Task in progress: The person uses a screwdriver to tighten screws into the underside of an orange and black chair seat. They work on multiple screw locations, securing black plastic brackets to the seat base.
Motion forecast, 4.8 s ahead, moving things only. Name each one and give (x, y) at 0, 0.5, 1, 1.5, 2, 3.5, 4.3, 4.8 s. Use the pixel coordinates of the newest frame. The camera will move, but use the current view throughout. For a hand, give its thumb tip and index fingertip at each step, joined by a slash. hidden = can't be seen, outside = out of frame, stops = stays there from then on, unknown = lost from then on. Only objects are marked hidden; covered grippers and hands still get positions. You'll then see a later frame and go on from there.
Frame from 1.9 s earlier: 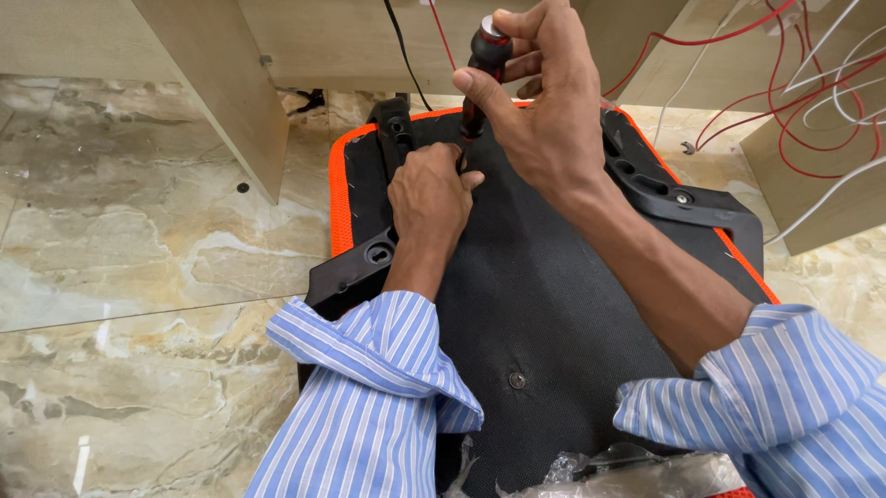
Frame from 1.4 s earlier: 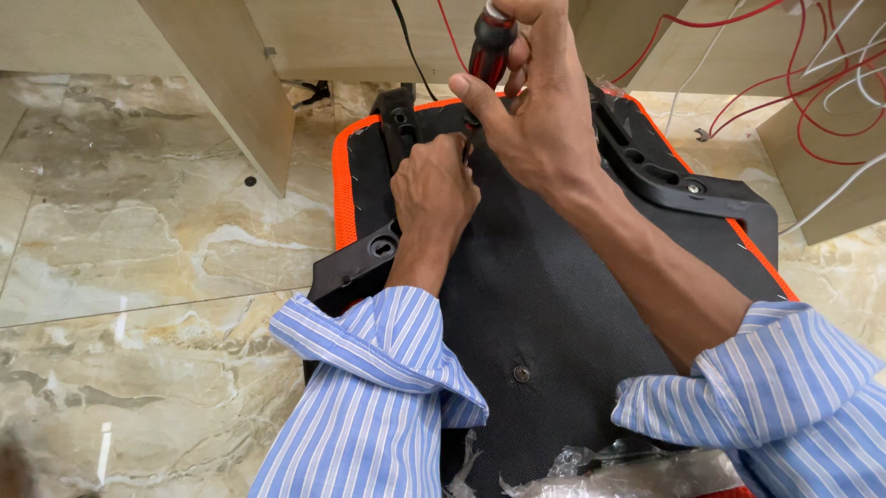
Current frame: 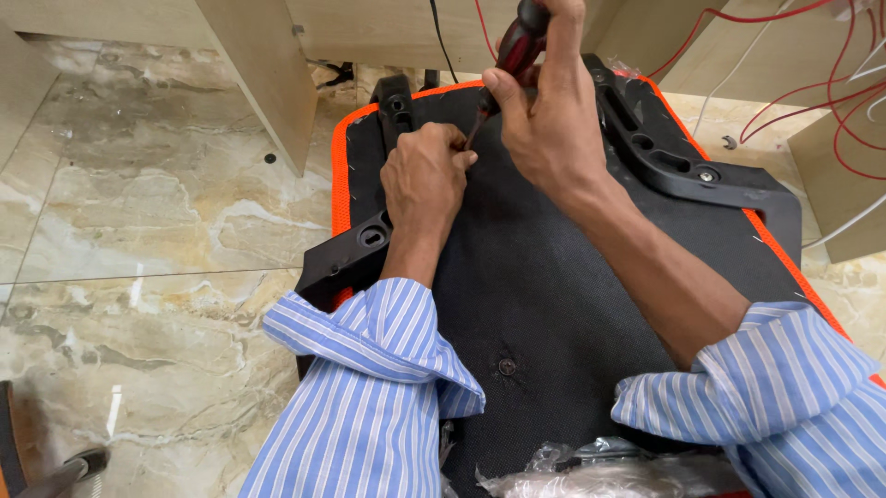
red and black screwdriver: (503, 77) (488, 70) (483, 74) (498, 79) (482, 84) (477, 77) (484, 81) (483, 80)
left hand: (474, 153)/(462, 145) (467, 153)/(465, 151) (466, 147)/(462, 148) (464, 151)/(459, 162) (454, 143)/(454, 157) (470, 149)/(469, 136) (468, 156)/(467, 165) (470, 144)/(470, 150)
right hand: (491, 70)/(538, 8) (473, 76)/outside (489, 66)/outside (510, 70)/outside (500, 77)/(526, 3) (473, 71)/outside (482, 83)/(501, 7) (479, 84)/(478, 15)

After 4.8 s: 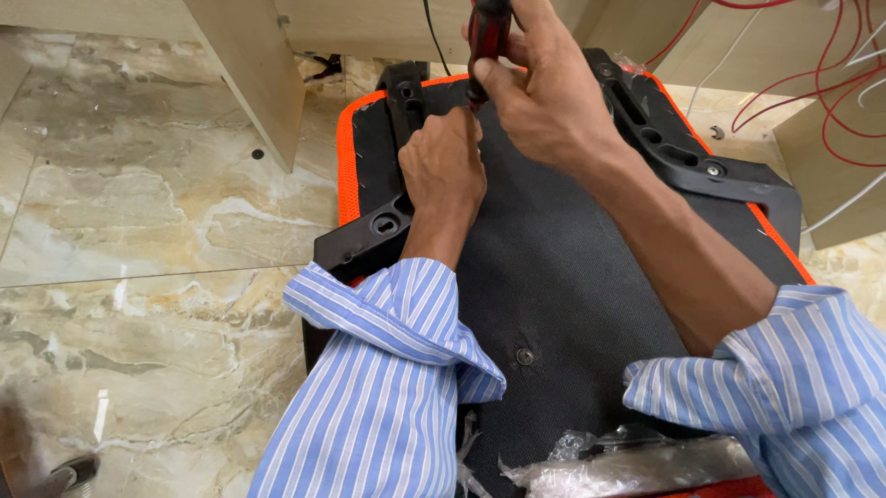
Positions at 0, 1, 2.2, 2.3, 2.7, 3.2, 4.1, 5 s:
red and black screwdriver: (483, 64) (498, 58) (491, 63) (490, 67) (498, 63) (500, 65) (586, 61) (617, 158)
left hand: (468, 132)/(468, 138) (481, 138)/(464, 147) (470, 132)/(469, 146) (469, 133)/(467, 150) (468, 137)/(468, 149) (470, 143)/(471, 146) (493, 127)/(486, 128) (514, 101)/(530, 67)
right hand: (479, 68)/outside (488, 66)/outside (482, 62)/(503, 7) (485, 68)/(509, 4) (489, 70)/outside (486, 64)/outside (581, 53)/outside (562, 152)/(568, 114)

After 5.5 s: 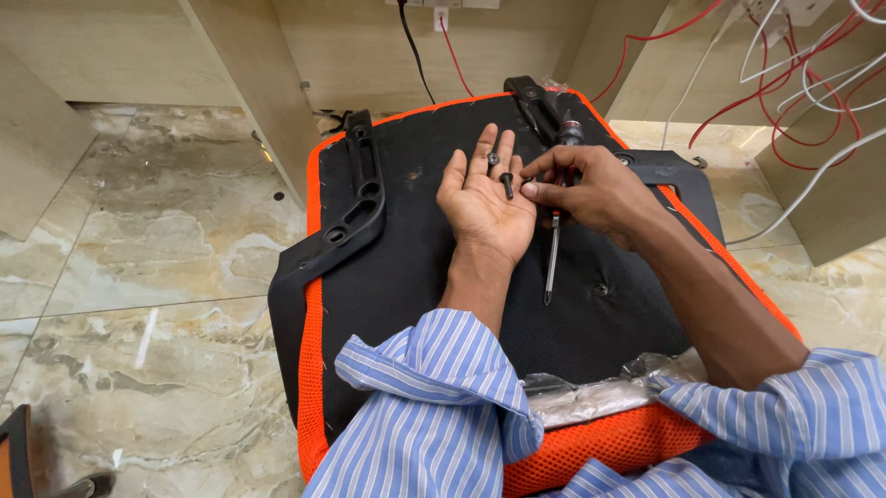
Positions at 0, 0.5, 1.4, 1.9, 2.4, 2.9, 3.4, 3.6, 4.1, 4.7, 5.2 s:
red and black screwdriver: (559, 201) (585, 208) (603, 198) (599, 197) (589, 143) (605, 113) (592, 104) (581, 92) (541, 72) (557, 70) (549, 69)
small black bolt: (493, 158) (502, 176) (534, 163) (511, 144) (511, 156) (506, 157) (504, 160) (504, 159) (509, 159) stops
small black bolt: (508, 185) (516, 192) (527, 203) hidden hidden hidden hidden hidden hidden hidden hidden
left hand: (457, 153)/(495, 122) (518, 169)/(514, 150) (522, 146)/(552, 154) (517, 152)/(507, 149) (511, 163)/(513, 146) (513, 161)/(514, 148) (516, 161)/(512, 150) (514, 160)/(513, 150) (518, 161)/(516, 151) stops
right hand: (529, 192)/(525, 182) (587, 149)/(580, 165) (586, 154)/(571, 163) (600, 158)/(599, 132) (585, 150)/(664, 94) (600, 110)/(676, 60) (585, 106)/(653, 47) (573, 95)/(637, 17) (526, 78)/outside (543, 63)/(589, 0) (527, 71)/outside

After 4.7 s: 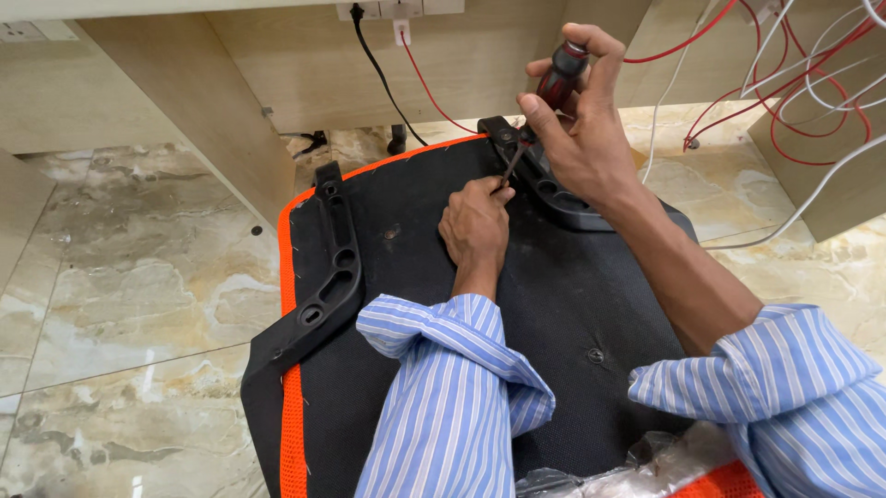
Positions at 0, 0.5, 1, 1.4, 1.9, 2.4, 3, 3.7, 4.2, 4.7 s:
right hand: (525, 100)/(571, 35) (509, 109)/(562, 30) (525, 105)/(564, 40) (542, 102)/(569, 44) (538, 97)/(569, 57) (519, 106)/(565, 59) (537, 101)/(573, 54) (530, 101)/(570, 50) (532, 98)/(578, 47) (539, 101)/(580, 61)

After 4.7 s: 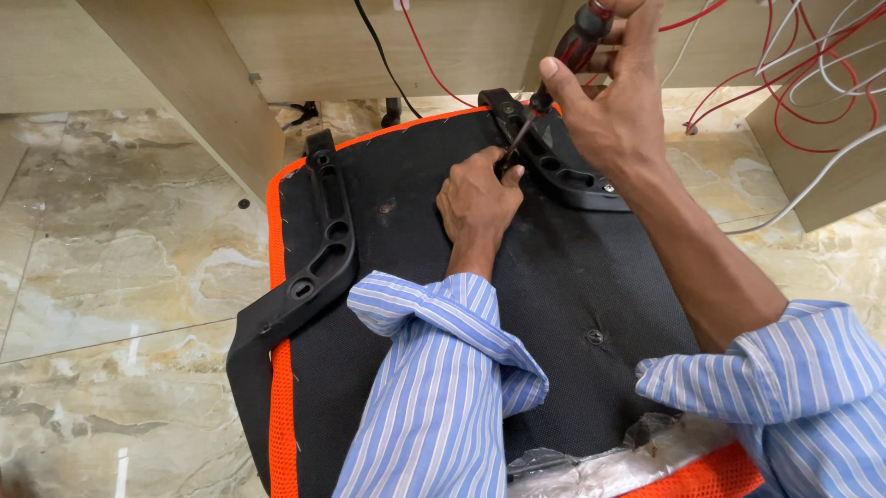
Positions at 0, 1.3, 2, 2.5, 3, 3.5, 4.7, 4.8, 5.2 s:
red and black screwdriver: (556, 79) (553, 81) (550, 79) (557, 82) (560, 79) (563, 83) (538, 87) (541, 83) (547, 86)
small black bolt: (501, 167) (503, 166) (500, 167) (503, 163) (503, 166) (505, 161) stops
right hand: (552, 67)/(600, 21) (545, 69)/(602, 19) (550, 71)/(591, 13) (558, 64)/(612, 13) (566, 70)/(609, 24) (573, 71)/(605, 27) (551, 72)/(572, 43) (553, 67)/(578, 44) (536, 68)/(580, 23)

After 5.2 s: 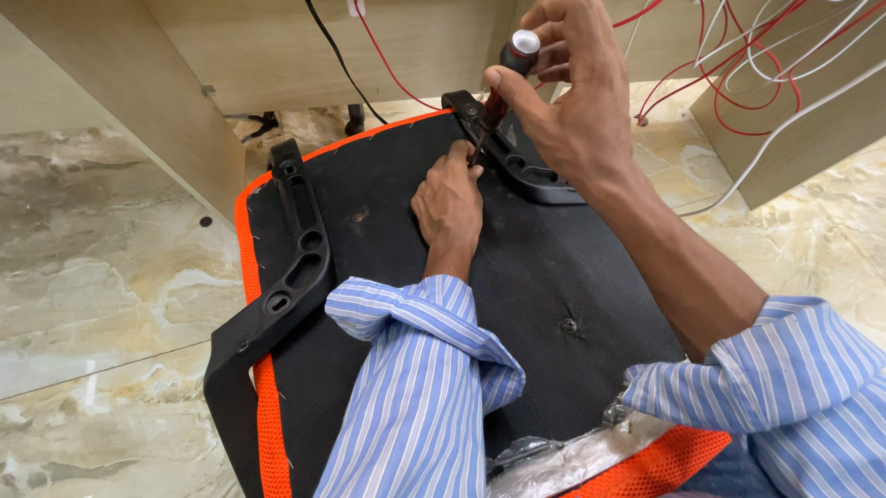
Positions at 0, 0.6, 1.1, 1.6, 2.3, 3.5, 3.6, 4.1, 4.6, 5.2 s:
right hand: (490, 73)/(529, 28) (493, 87)/(522, 44) (500, 78)/(529, 37) (486, 82)/(519, 38) (488, 90)/(533, 41) (500, 67)/(518, 2) (504, 68)/(523, 1) (506, 62)/(516, 23) (486, 77)/(509, 38) (471, 71)/(506, 21)

